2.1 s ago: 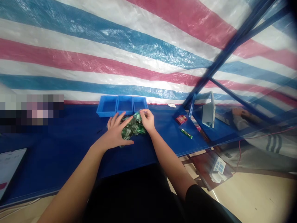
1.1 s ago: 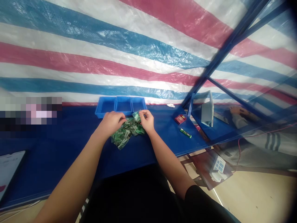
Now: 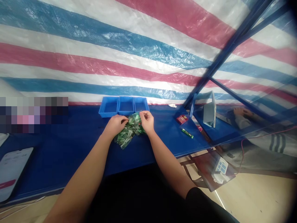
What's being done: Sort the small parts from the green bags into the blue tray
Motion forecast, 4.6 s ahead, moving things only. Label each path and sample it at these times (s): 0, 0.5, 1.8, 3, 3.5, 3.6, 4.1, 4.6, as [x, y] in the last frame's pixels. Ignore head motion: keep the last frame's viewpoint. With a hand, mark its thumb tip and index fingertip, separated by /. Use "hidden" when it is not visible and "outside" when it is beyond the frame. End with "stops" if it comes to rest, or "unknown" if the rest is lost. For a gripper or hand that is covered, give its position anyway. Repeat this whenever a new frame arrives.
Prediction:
small green parts bag: [136, 117] [132, 117] [143, 109] [140, 110] [133, 118] stops
left hand: [128, 121]/[129, 121] [129, 119]/[129, 117] [116, 116]/[116, 111] [121, 117]/[122, 112] [129, 120]/[130, 114] [130, 121]/[130, 115] [127, 117]/[126, 116] [128, 117]/[127, 113]
right hand: [141, 113]/[142, 114] [137, 115]/[137, 114] [147, 111]/[147, 112] [145, 111]/[145, 111] [137, 116]/[138, 112] stops

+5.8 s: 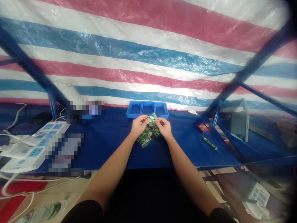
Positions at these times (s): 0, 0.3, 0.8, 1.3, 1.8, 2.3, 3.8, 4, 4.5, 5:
small green parts bag: [152, 119] [154, 120] [152, 121] [153, 122] [152, 123] [151, 120] [151, 119] [148, 118] [134, 109] [134, 109]
left hand: [149, 120]/[149, 118] [151, 121]/[150, 118] [148, 119]/[149, 119] [151, 121]/[151, 118] [151, 121]/[151, 119] [150, 120]/[149, 113] [151, 120]/[149, 114] [149, 118]/[147, 115] [141, 114]/[142, 113] [150, 126]/[151, 122]
right hand: [156, 120]/[156, 119] [158, 119]/[158, 119] [154, 122]/[154, 118] [158, 119]/[160, 114] [155, 121]/[157, 116] [154, 122]/[155, 121] [155, 122]/[155, 119] [157, 120]/[156, 117] [156, 121]/[155, 120] [153, 125]/[154, 121]

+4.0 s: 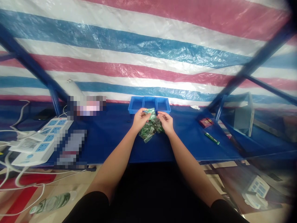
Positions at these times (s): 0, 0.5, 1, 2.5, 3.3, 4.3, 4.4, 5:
small green parts bag: [150, 113] [136, 105] stops
small green parts bag: hidden hidden [153, 119] [153, 112] [154, 115] [154, 113] [153, 113] [156, 115]
left hand: [151, 113]/[149, 111] [143, 110]/[144, 108] [152, 121]/[153, 117] [151, 113]/[150, 109] [153, 116]/[151, 109] [150, 113]/[148, 108] [150, 113]/[148, 109] [155, 116]/[153, 114]
right hand: [159, 115]/[158, 112] [158, 117]/[157, 115] [155, 121]/[156, 116] [156, 117]/[157, 111] [159, 115]/[159, 112] stops

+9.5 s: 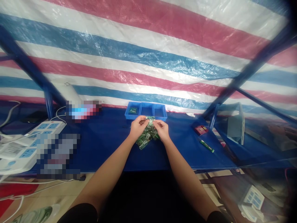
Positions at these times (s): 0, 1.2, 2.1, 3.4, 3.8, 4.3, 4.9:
small green parts bag: [150, 120] [135, 114] [134, 111] stops
left hand: [149, 121]/[146, 118] [133, 112]/[133, 114] [135, 116]/[137, 115] [137, 118]/[139, 116] [137, 118]/[139, 117] [137, 118]/[139, 117] [151, 126]/[152, 123]
right hand: [154, 122]/[154, 122] [155, 123]/[153, 122] [171, 122]/[168, 120] [161, 123]/[158, 123] [160, 123]/[158, 122] [163, 122]/[160, 122] [161, 119]/[159, 119]

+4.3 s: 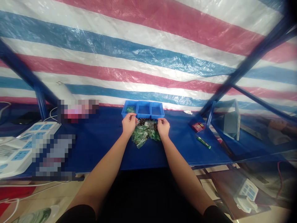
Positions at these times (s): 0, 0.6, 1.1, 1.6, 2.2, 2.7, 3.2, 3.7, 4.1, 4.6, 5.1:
small black part: [158, 122] [155, 121] [151, 125] [149, 122] stops
left hand: [134, 117]/[136, 116] [148, 124]/[149, 122] [150, 127]/[151, 126] [147, 123]/[148, 122] stops
right hand: [160, 120]/[158, 120] [158, 118]/[156, 118] [156, 118]/[153, 118] [151, 121]/[149, 120] stops

